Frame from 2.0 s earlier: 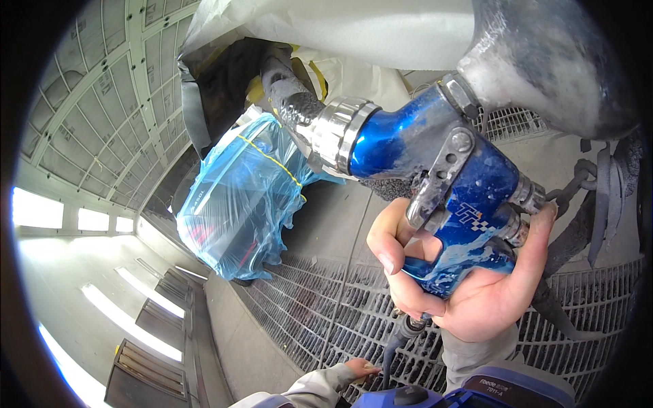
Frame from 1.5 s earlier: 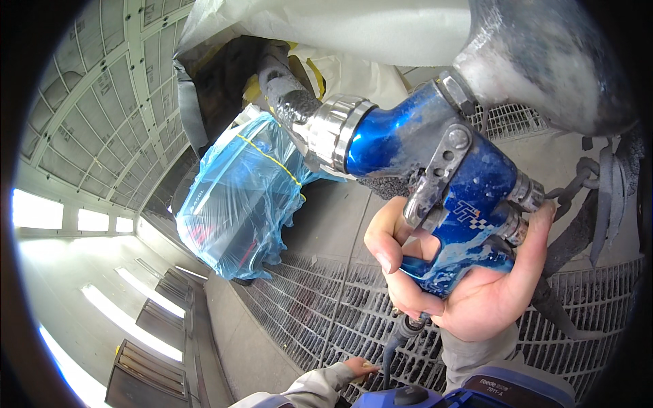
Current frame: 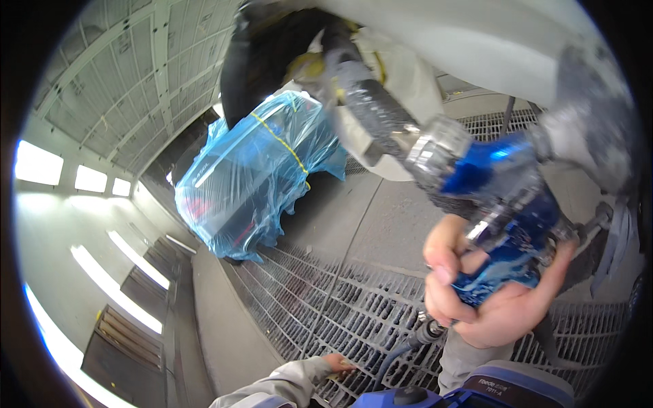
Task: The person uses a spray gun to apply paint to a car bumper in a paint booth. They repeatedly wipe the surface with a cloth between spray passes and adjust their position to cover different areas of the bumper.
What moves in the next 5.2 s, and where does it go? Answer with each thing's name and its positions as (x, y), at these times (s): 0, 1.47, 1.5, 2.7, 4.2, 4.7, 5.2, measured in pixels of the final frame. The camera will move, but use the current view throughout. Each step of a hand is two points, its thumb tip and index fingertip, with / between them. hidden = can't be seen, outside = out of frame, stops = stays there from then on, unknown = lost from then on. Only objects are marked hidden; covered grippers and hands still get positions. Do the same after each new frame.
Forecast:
blue spray gun with paint cup: (515, 189) (443, 263) (440, 270) (337, 173) (452, 112) (421, 165) (327, 199)
pale yellow cloth: (346, 364) (386, 354) (386, 354) (359, 353) (326, 363) (334, 365) (349, 351)
air hose: (390, 361) (287, 352) (284, 353) (253, 340) (300, 341) (282, 361) (260, 376)
left hand: (356, 368)/(348, 374) (395, 360)/(398, 351) (395, 359)/(398, 351) (372, 353)/(376, 350) (331, 353)/(332, 354) (339, 355)/(342, 356) (360, 337)/(381, 328)
right hand: (589, 224)/(462, 267) outside/(356, 303) outside/(358, 299) outside/(319, 214) (607, 220)/(377, 207) (582, 321)/(357, 238) (399, 384)/(315, 257)

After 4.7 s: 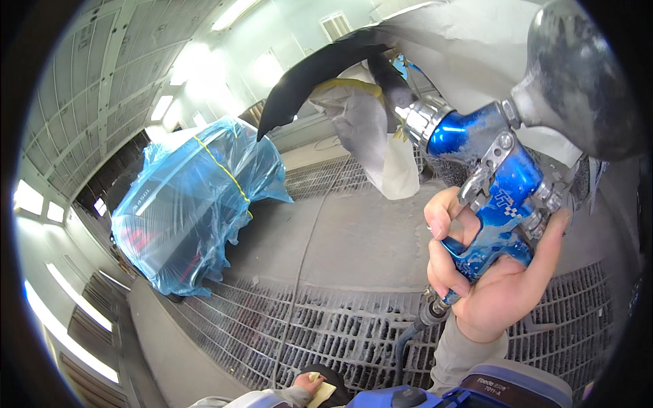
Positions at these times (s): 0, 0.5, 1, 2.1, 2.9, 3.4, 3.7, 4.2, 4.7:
blue spray gun with paint cup: (500, 163) (469, 180) (461, 178) (416, 189) (467, 243) (487, 209) (475, 208) (451, 242) (511, 191)
pale yellow cloth: (320, 390) (388, 349) (399, 338) (409, 372) (414, 380) (413, 378) (415, 378) (409, 380) (406, 377)
air hose: (400, 352) (368, 389) (360, 384) (336, 386) (345, 393) (344, 384) (342, 392) (359, 405) (379, 368)
left hand: (322, 379)/(324, 379) (397, 331)/(413, 317) (427, 327)/(445, 319) (425, 384)/(438, 365) (425, 393)/(435, 382) (424, 393)/(433, 381) (425, 392)/(435, 381) (421, 393)/(430, 383) (419, 389)/(428, 381)
right hand: (574, 208)/(455, 214) (560, 217)/(422, 238) (561, 221)/(426, 216) (506, 285)/(405, 235) (527, 370)/(436, 266) (571, 352)/(449, 248) (585, 331)/(438, 234) (546, 290)/(431, 257) (590, 250)/(473, 195)

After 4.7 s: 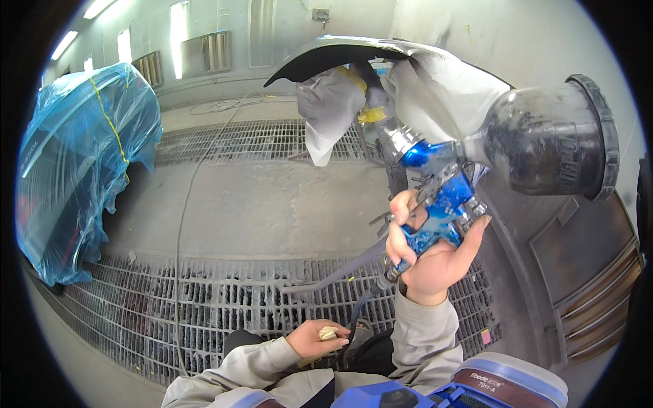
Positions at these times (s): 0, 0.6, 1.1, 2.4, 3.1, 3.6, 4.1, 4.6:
blue spray gun with paint cup: (449, 182) (433, 163) (402, 170) (451, 160) (433, 151) (426, 156) (422, 158) (448, 166)
pale yellow cloth: (326, 336) (316, 319) (321, 297) (269, 319) (245, 340) (245, 340) (239, 342) (246, 338)
air hose: (357, 310) (372, 301) (375, 301) (335, 312) (328, 317) (333, 311) (335, 314) (324, 304)
left hand: (343, 343)/(346, 335) (331, 314)/(333, 309) (334, 288)/(338, 270) (264, 298)/(270, 301) (224, 331)/(232, 332) (227, 332)/(231, 332) (224, 333)/(228, 332) (233, 333)/(235, 329)
right hand: (494, 217)/(419, 179) (478, 193)/(399, 176) (456, 192)/(369, 185) (482, 189)/(420, 152) (456, 176)/(401, 151) (464, 179)/(400, 154) (471, 191)/(385, 167) (486, 203)/(413, 161)

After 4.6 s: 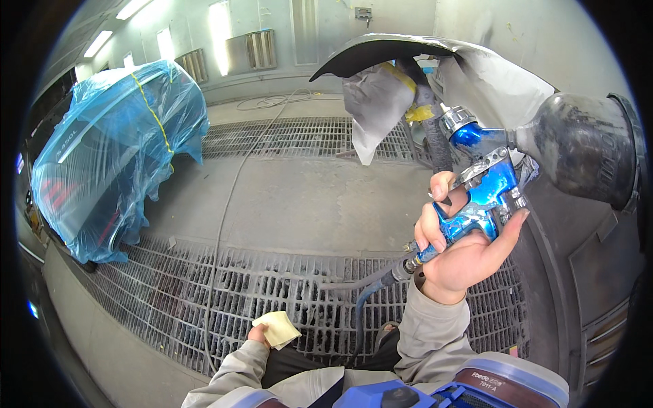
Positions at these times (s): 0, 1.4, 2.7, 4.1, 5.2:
blue spray gun with paint cup: (495, 171) (483, 147) (484, 148) (475, 149) (468, 151)
pale yellow cloth: (278, 329) (262, 339) (266, 335) (270, 332) (273, 330)
air hose: (361, 304) (408, 275) (398, 289) (395, 298) (378, 308)
left hand: (265, 323)/(268, 320) (252, 332)/(244, 336) (256, 328)/(249, 331) (259, 324)/(252, 329) (262, 324)/(257, 328)
right hand: (530, 213)/(461, 165) (518, 188)/(440, 164) (525, 192)/(443, 160) (520, 190)/(431, 175) (514, 189)/(430, 158)

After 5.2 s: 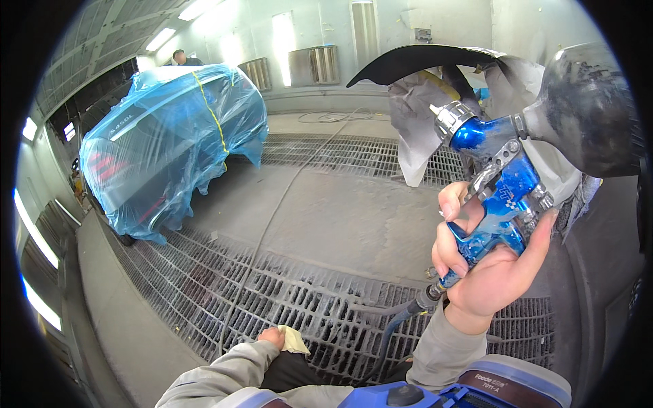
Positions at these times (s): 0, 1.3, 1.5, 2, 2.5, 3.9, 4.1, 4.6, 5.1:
blue spray gun with paint cup: (510, 165) (530, 169) (537, 172) (535, 170) (519, 164) (528, 166) (545, 173) (531, 166) (480, 159)
air hose: (388, 333) (382, 321) (386, 322) (388, 321) (394, 325) (385, 321) (380, 317) (385, 321) (409, 332)
right hand: (559, 213)/(469, 172) (568, 225)/(484, 178) (572, 224)/(485, 188) (570, 222)/(488, 182) (563, 217)/(481, 170) (567, 224)/(477, 176) (576, 232)/(501, 171) (570, 225)/(487, 171) (546, 203)/(446, 185)

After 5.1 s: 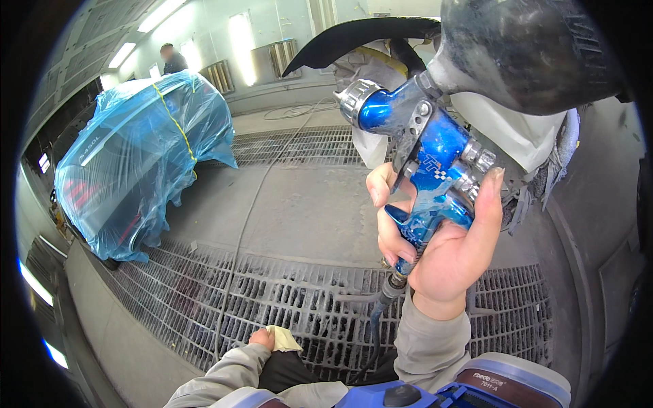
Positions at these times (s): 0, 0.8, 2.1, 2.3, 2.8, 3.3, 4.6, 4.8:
blue spray gun with paint cup: (431, 131) (469, 128) (461, 119) (468, 122) (459, 130) (430, 154) (502, 172) (509, 163)
pale yellow cloth: (284, 340) (282, 338) (275, 340) (278, 341) (291, 338) (305, 338) outside outside
air hose: (374, 324) (355, 315) (419, 290) (401, 297) (353, 312) (340, 318) (311, 269) (270, 291)
left hand: (273, 330)/(267, 335) (272, 331)/(266, 335) (267, 333)/(260, 335) (269, 333)/(261, 334) (282, 331)/(275, 334) (300, 333)/(296, 334) outside outside
right hand: (514, 170)/(396, 163) (525, 178)/(428, 143) (517, 152)/(426, 126) (519, 163)/(429, 131) (512, 169)/(417, 141) (505, 188)/(390, 180) (561, 216)/(430, 197) (596, 181)/(441, 206)

